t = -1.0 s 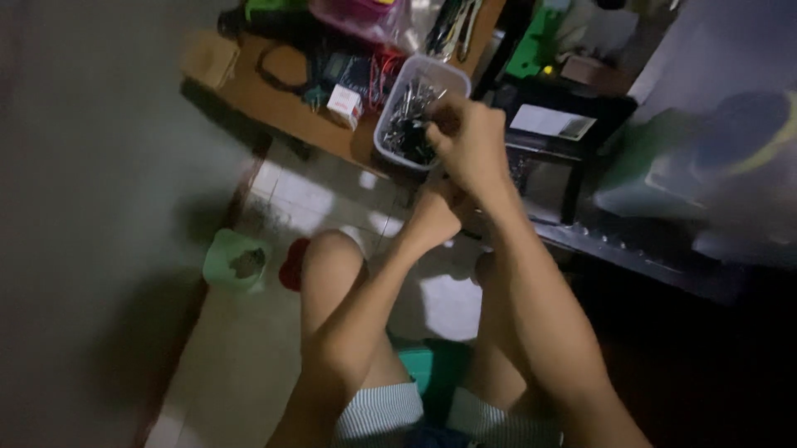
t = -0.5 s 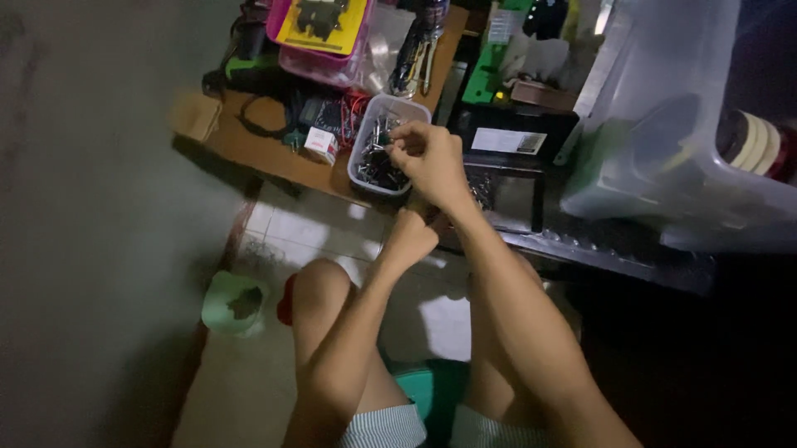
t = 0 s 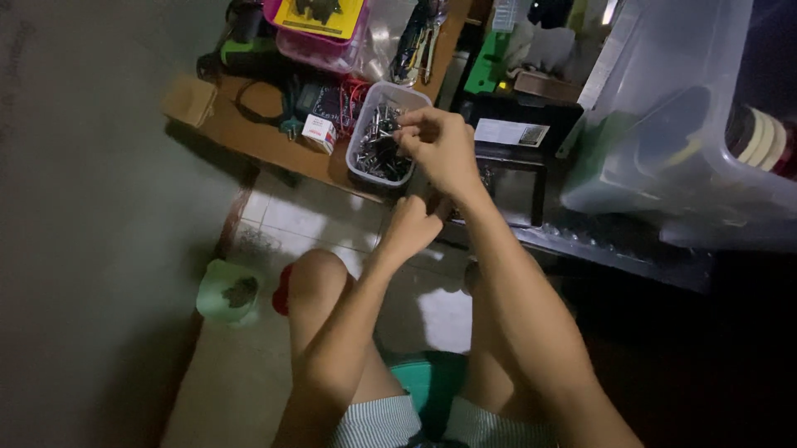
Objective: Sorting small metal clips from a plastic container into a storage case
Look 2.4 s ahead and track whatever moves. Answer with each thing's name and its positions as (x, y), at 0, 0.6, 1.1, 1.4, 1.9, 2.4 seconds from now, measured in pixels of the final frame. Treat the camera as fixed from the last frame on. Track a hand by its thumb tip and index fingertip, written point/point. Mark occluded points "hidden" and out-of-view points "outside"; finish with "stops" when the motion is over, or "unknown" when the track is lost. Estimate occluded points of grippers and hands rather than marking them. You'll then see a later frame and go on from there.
small metal clip: (394, 133) (421, 121) (474, 135) (484, 171) (481, 183) (477, 183)
left hand: (436, 208)/(426, 225) (446, 198)/(441, 218) (455, 189)/(449, 211) stops
right hand: (401, 136)/(394, 120) (428, 129)/(430, 113) (481, 148)/(480, 132) (490, 181)/(481, 165) (488, 192)/(482, 181) (485, 190)/(480, 180)

